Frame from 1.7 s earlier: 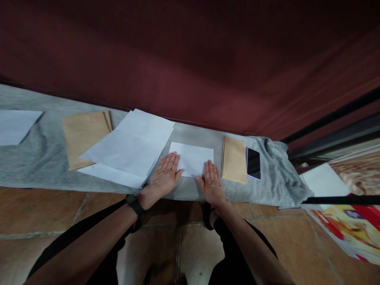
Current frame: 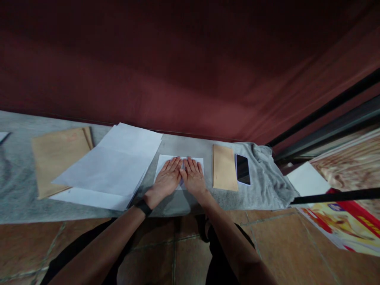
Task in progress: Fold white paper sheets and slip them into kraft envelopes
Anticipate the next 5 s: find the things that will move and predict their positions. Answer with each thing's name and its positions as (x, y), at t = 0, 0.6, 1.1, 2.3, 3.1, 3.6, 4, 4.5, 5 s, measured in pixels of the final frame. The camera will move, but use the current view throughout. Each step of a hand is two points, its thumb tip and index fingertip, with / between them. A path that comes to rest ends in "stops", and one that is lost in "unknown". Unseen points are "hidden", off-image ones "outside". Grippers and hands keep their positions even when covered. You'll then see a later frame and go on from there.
left hand: (179, 173)/(181, 162) (176, 169)/(174, 158) (174, 171)/(170, 158) (174, 182)/(175, 168) (182, 194)/(184, 179) (179, 192)/(181, 178) (173, 185)/(173, 171) (172, 179)/(168, 165) (180, 180)/(184, 168)
right hand: (181, 171)/(184, 161) (187, 169)/(194, 158) (188, 169)/(195, 158) (183, 184)/(188, 169) (188, 184)/(192, 170) (181, 191)/(185, 176) (187, 187)/(191, 173) (192, 184)/(196, 171) (184, 177)/(185, 166)

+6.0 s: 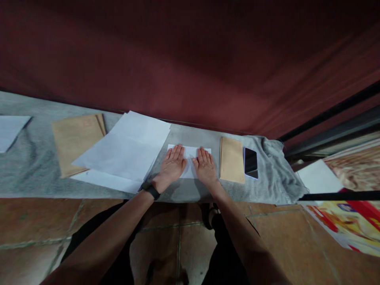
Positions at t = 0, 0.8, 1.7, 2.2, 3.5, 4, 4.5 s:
left hand: (184, 160)/(183, 149) (181, 160)/(175, 148) (185, 167)/(184, 154) (183, 162)/(179, 151) (184, 160)/(183, 149) (183, 159)/(179, 148) (181, 158)/(176, 146)
right hand: (194, 160)/(199, 150) (200, 160)/(208, 152) (193, 166)/(200, 154) (197, 163)/(205, 154) (189, 160)/(194, 151) (192, 160)/(199, 151) (195, 160)/(203, 151)

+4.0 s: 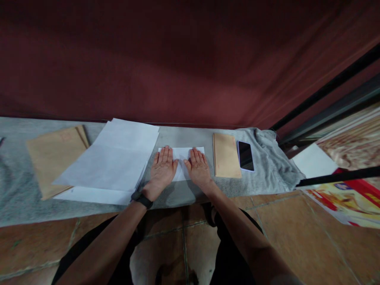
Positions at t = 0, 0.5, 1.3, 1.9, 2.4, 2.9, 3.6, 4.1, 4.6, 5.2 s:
left hand: (175, 161)/(170, 150) (173, 161)/(167, 149) (178, 170)/(177, 156) (177, 169)/(174, 156) (175, 166)/(170, 153) (171, 165)/(164, 153) (178, 179)/(181, 164) (178, 174)/(173, 160) (175, 171)/(167, 158) (179, 178)/(177, 161)
right hand: (185, 161)/(191, 151) (188, 161)/(196, 150) (181, 168)/(186, 155) (183, 168)/(188, 156) (187, 167)/(194, 155) (190, 169)/(199, 156) (180, 177)/(184, 164) (184, 174)/(191, 160) (188, 173)/(199, 160) (185, 177)/(190, 161)

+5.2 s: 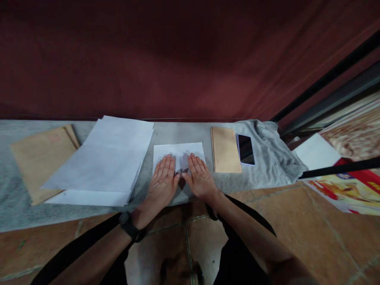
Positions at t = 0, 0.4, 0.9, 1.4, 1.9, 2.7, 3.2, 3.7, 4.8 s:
left hand: (176, 176)/(174, 159) (175, 183)/(178, 166) (174, 180)/(167, 163) (168, 180)/(159, 163) (174, 191)/(177, 173) (177, 191)/(177, 175) (168, 188)/(157, 174) (178, 179)/(174, 165) (174, 168)/(168, 154)
right hand: (183, 175)/(188, 158) (177, 184)/(182, 165) (183, 180)/(191, 163) (187, 181)/(197, 163) (174, 192)/(179, 172) (180, 186)/(186, 169) (190, 180)/(202, 167) (180, 176)/(183, 164) (186, 167)/(191, 155)

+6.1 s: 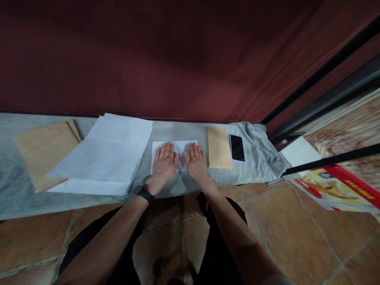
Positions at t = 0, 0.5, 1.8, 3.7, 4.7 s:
right hand: (185, 154)/(190, 145) (179, 153)/(182, 146) (194, 155)/(195, 155) (187, 177)/(175, 173) (185, 166)/(184, 163)

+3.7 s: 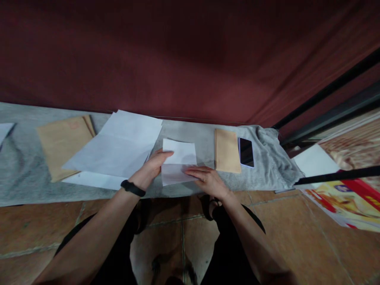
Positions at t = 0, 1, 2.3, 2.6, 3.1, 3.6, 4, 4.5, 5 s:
right hand: (193, 178)/(182, 174) (191, 167)/(191, 163) (188, 154)/(189, 146) (187, 155)/(190, 146) (195, 157)/(196, 151) (179, 165)/(177, 156) (170, 174)/(170, 159) (170, 178)/(171, 163) (180, 176)/(179, 161)

